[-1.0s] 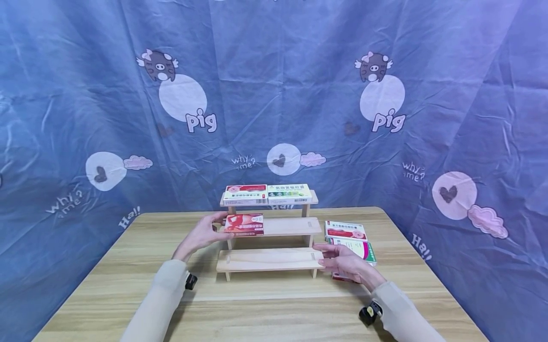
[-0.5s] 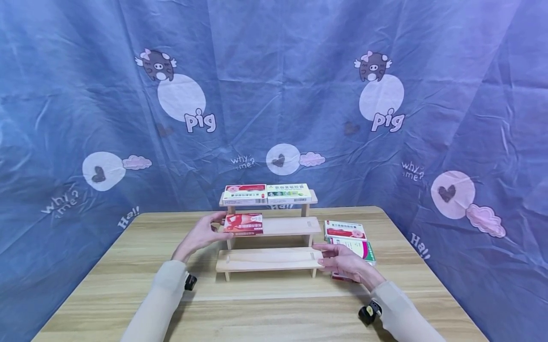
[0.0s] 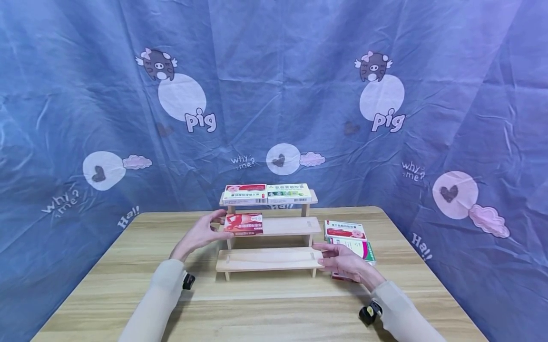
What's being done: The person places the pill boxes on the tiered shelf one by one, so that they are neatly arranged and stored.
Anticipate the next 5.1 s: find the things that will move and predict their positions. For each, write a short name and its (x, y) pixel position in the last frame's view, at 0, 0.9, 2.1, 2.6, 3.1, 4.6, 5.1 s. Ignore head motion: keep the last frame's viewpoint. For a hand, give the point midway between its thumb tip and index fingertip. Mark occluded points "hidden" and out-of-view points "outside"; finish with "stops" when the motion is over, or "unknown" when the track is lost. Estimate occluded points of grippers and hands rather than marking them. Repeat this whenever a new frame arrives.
white pill box with red arcs: (348, 276) (348, 276) (353, 271) (352, 271) (350, 272) (350, 265) (349, 248)
left hand: (232, 224) (216, 227) (226, 262) stops
right hand: (322, 257) (348, 257) (373, 268) (373, 272) (372, 271) (373, 272) (372, 257)

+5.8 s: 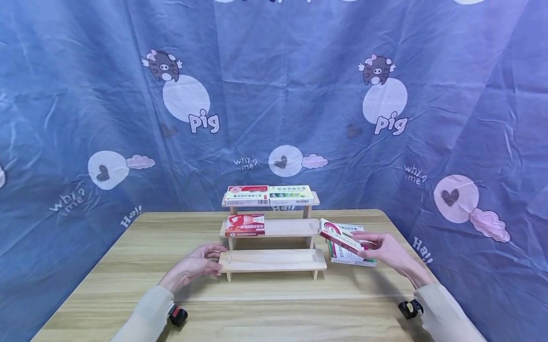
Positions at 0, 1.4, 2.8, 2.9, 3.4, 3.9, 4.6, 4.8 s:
white pill box with red arcs: (342, 238) (297, 224) (291, 226) stops
right hand: (362, 248) (317, 233) (310, 232) (310, 232) (309, 232) (317, 227) (337, 233) (345, 237)

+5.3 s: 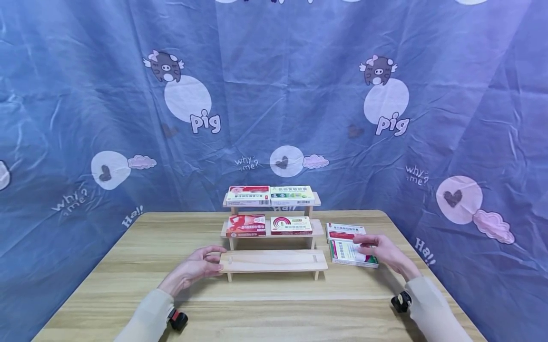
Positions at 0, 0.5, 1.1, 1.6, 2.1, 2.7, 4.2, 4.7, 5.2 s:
green and magenta pill box: (353, 252) (353, 252) (353, 254) (352, 257) (353, 256) (350, 252) (301, 257) (289, 260) (275, 258)
right hand: (362, 248) (372, 253) (374, 258) (372, 264) (376, 262) (376, 256) (326, 262) (312, 264) (297, 263)

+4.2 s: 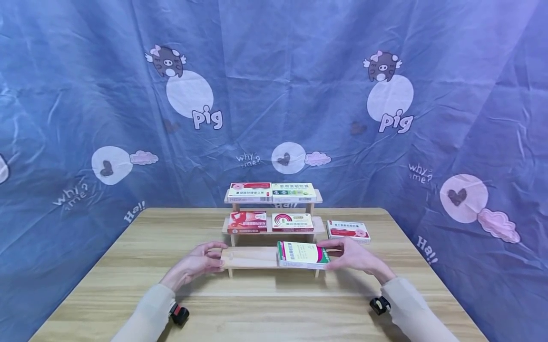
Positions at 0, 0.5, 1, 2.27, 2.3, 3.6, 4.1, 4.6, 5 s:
green and magenta pill box: (302, 255) (290, 257) (276, 255) (252, 255) stops
right hand: (327, 260) (313, 261) (298, 260) (272, 258) (272, 258) (278, 257) (295, 255) (315, 253) (334, 238)

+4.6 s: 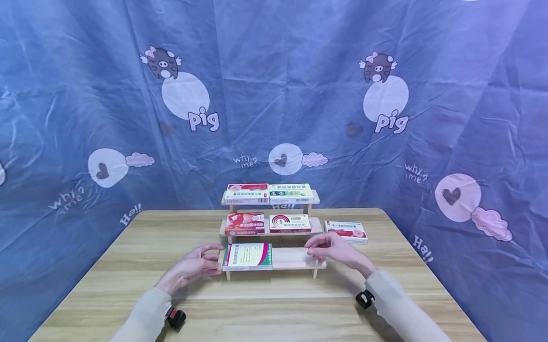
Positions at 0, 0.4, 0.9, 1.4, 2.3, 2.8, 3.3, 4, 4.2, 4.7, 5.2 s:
white pill box with red band: (347, 231) (347, 231) (347, 231) (347, 231) (346, 232) (345, 231) (344, 239) (349, 241) (347, 243) (348, 252) (335, 254)
right hand: (313, 254) (332, 238) (347, 234) (353, 231) (359, 232) (358, 237) (359, 244) (367, 247) (368, 248) (370, 254) (358, 256)

